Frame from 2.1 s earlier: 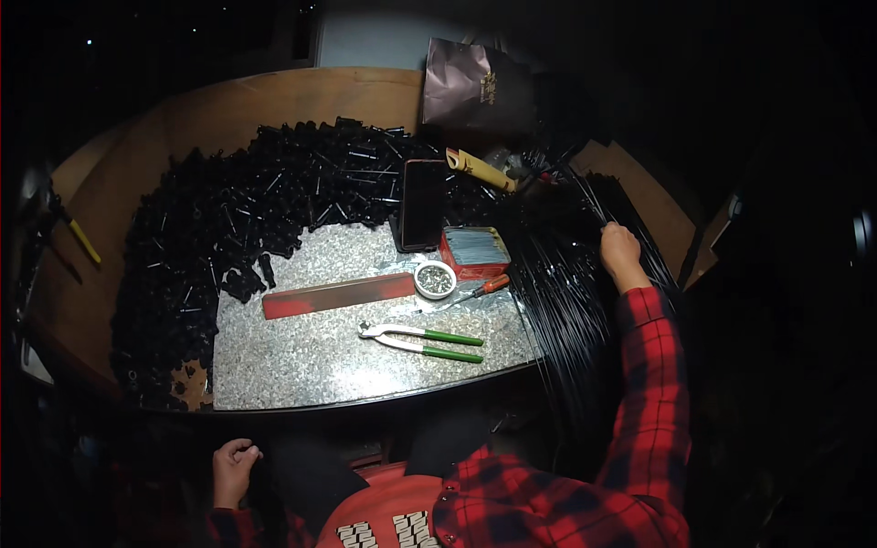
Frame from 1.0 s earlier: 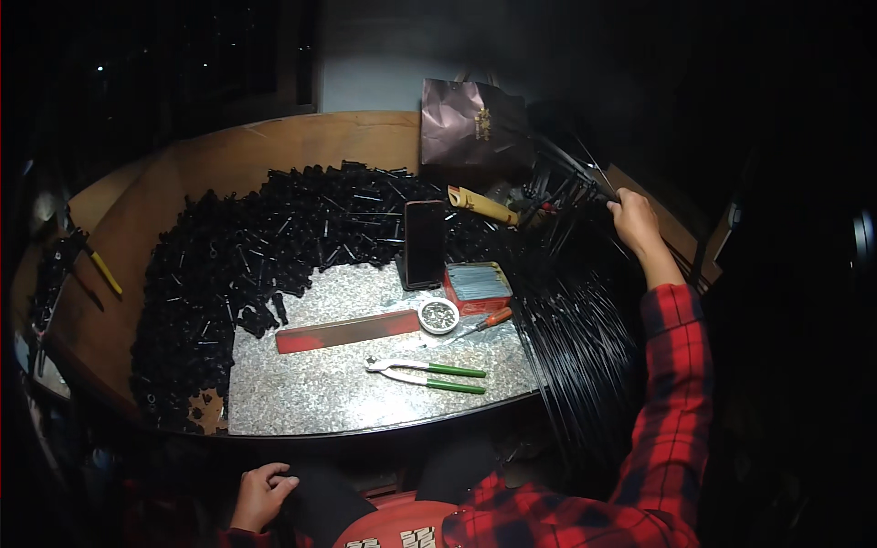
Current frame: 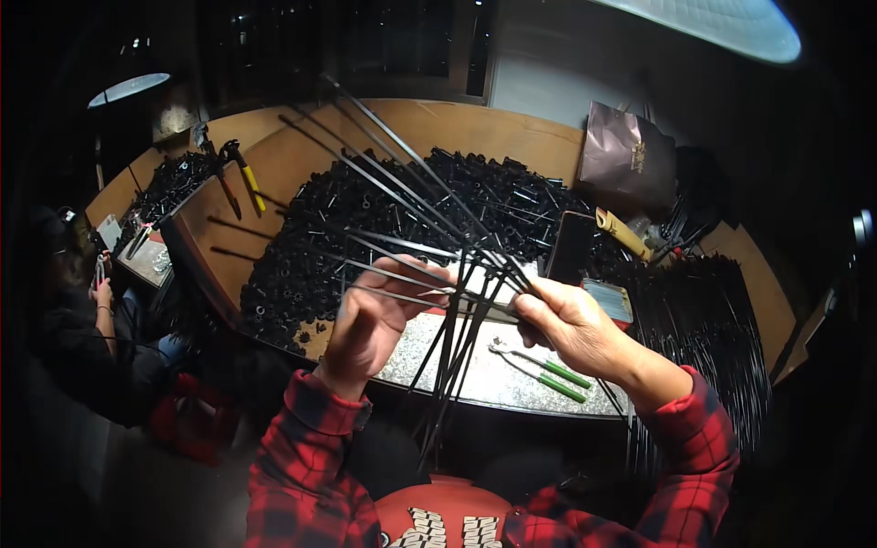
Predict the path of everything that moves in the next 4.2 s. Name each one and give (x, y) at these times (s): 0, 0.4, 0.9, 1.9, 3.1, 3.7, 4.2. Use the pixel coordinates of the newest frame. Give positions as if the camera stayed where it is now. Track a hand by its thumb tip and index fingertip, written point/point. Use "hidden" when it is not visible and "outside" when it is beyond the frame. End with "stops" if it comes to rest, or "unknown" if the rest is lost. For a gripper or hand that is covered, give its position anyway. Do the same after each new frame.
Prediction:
bundle of black umbrella ribs: (432, 253) (425, 277) (407, 312) (438, 253) (460, 360) stops
left hand: (349, 300)/(421, 257) (227, 274)/(283, 231) (482, 372)/(423, 279) (442, 223)/(449, 210) (463, 415)/(472, 364) (462, 418)/(468, 369) (460, 426)/(469, 376)
right hand: (520, 299)/(521, 319) (506, 320)/(506, 330) (475, 357)/(472, 321) (506, 400)/(507, 413) (474, 417)/(481, 405) (609, 320)/(601, 325) (666, 312)/(668, 301)

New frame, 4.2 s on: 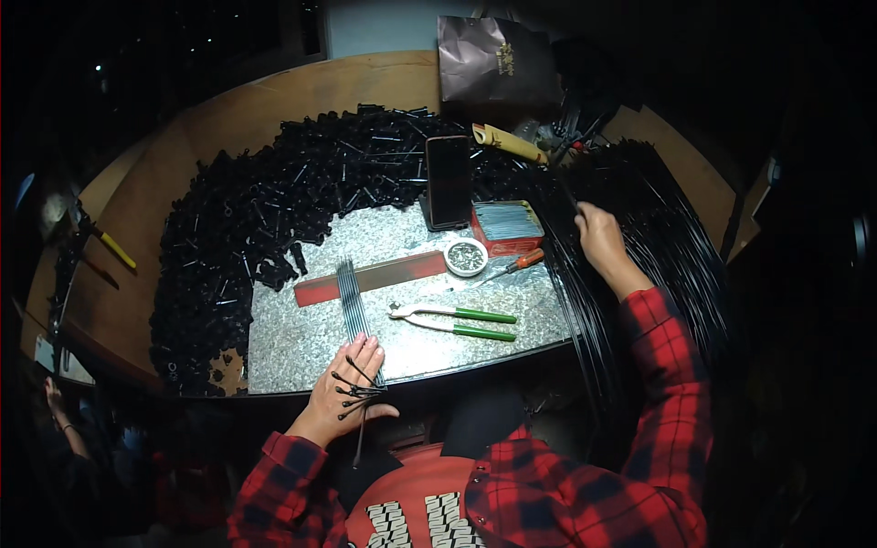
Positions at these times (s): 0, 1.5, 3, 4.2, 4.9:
left hand: (394, 408)/(379, 354) (397, 395)/(376, 330) unknown
right hand: (580, 214)/(580, 202) (531, 219)/(531, 217) (397, 258)/(383, 250) (394, 248)/(388, 249) (388, 252)/(384, 252)

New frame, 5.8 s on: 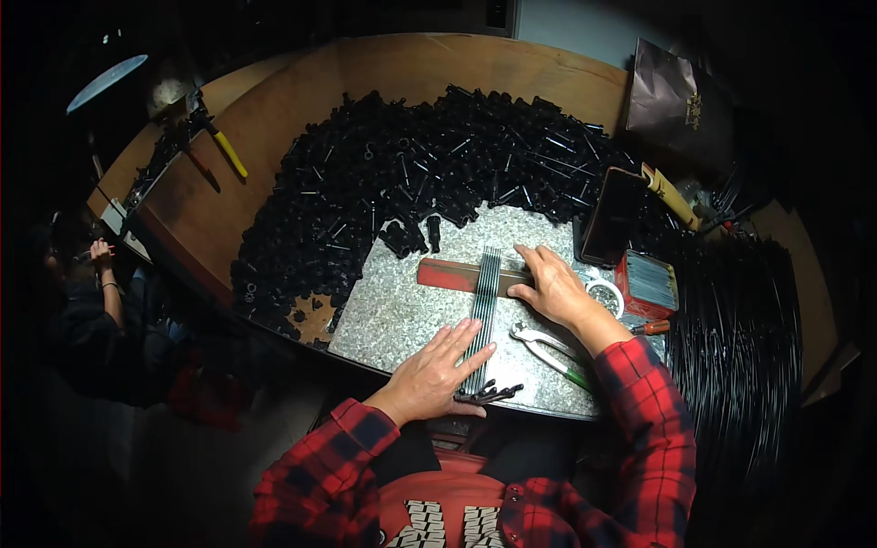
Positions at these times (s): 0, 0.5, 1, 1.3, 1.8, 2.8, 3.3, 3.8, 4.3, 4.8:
right hand: (515, 290)/(520, 246) (606, 264)/(608, 244) (662, 290)/(665, 285) (608, 263)/(601, 251) (535, 269)/(517, 252) (529, 265)/(517, 252) (526, 263)/(517, 254) (523, 263)/(512, 251) (514, 261)/(508, 251) (551, 259)/(532, 241)

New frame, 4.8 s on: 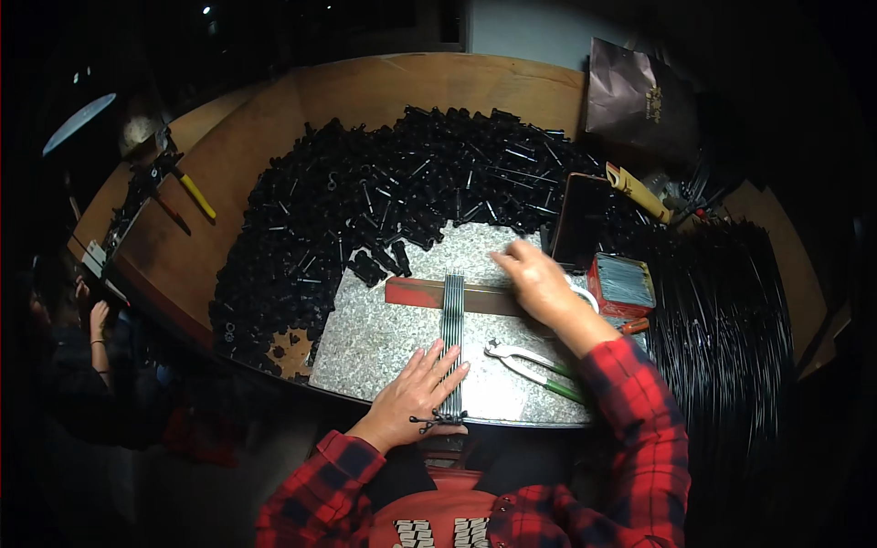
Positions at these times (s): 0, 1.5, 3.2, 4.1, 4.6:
bundle of black umbrella ribs: (451, 349) (439, 400) (454, 376) (398, 364) (473, 389)
thin silver wire: hidden (482, 397) (439, 432) hidden hidden
left hand: (462, 427)/(463, 364) (466, 415)/(472, 397) (464, 451)/(471, 393) (393, 327)/(398, 330) (414, 394)/(442, 395)
right hand: (519, 272)/(498, 256) (538, 406)/(517, 397) (487, 441)/(481, 428) (449, 455)/(433, 444) (539, 360)/(496, 367)

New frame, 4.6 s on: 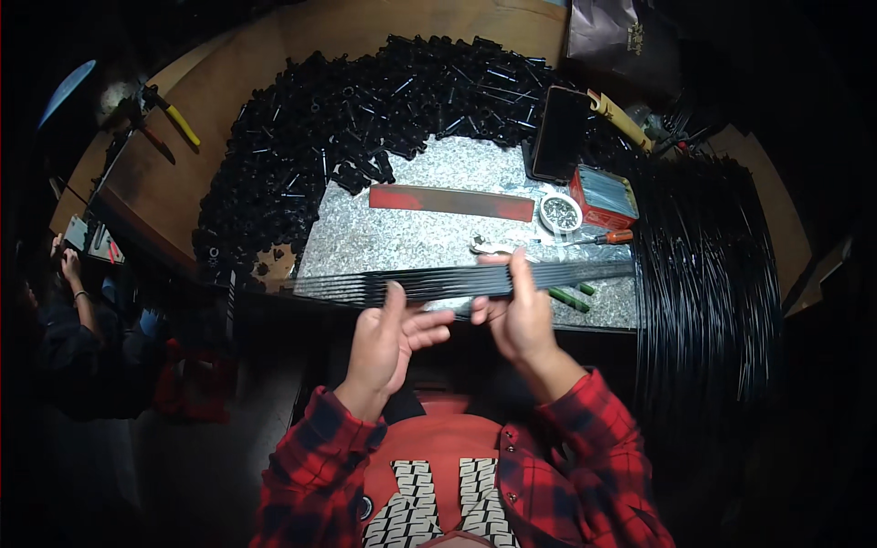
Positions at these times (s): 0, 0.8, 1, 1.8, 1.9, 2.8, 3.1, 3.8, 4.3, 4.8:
bundle of black umbrella ribs: (459, 281) (457, 325) (458, 334) (451, 356) (451, 356) (443, 350) stops
left hand: (398, 287)/(428, 291) (478, 294)/(469, 208) (487, 293)/(494, 232) (403, 285)/(393, 255) (410, 284)/(406, 258) (390, 243)/(393, 236) (305, 177)/(306, 158) (309, 169)/(321, 151) (327, 170)/(332, 166) (314, 175)/(322, 171)
right hand: (525, 249)/(481, 259) (429, 359)/(425, 347) (431, 366)/(421, 350) (442, 304)/(441, 315) (444, 306)/(442, 316) (440, 307)/(433, 316) stops

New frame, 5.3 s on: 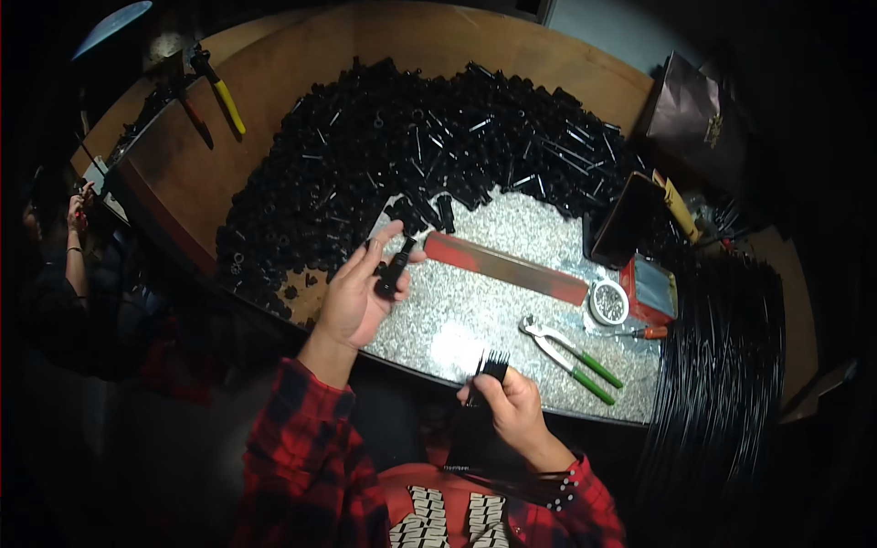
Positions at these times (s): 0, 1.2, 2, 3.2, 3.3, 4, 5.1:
bundle of black umbrella ribs: (474, 425) (472, 426) (475, 427) (461, 431) (461, 431) (461, 433) (460, 439)
long black plastic umbrella runner: (395, 270) (436, 338) (410, 360) (416, 354) (416, 354) (410, 360) (385, 340)
short black plastic umbrella notch: hidden (405, 318) (452, 362) (453, 347) (454, 347) (454, 348) (457, 355)
thin silver wire: hidden hidden hidden (452, 355) (452, 355) (453, 356) (471, 358)
left hand: (373, 239)/(400, 224) (433, 310)/(434, 321) (442, 368)/(442, 357) (444, 343)/(458, 336) (444, 342)/(459, 336) (449, 371)/(454, 346) (401, 320)/(429, 306)
right hand: (480, 378)/(469, 387) (477, 376)/(466, 381) (481, 375)/(471, 382) (455, 383)/(446, 380) (456, 383)/(446, 380) (456, 385)/(450, 383) (456, 387)/(447, 388)

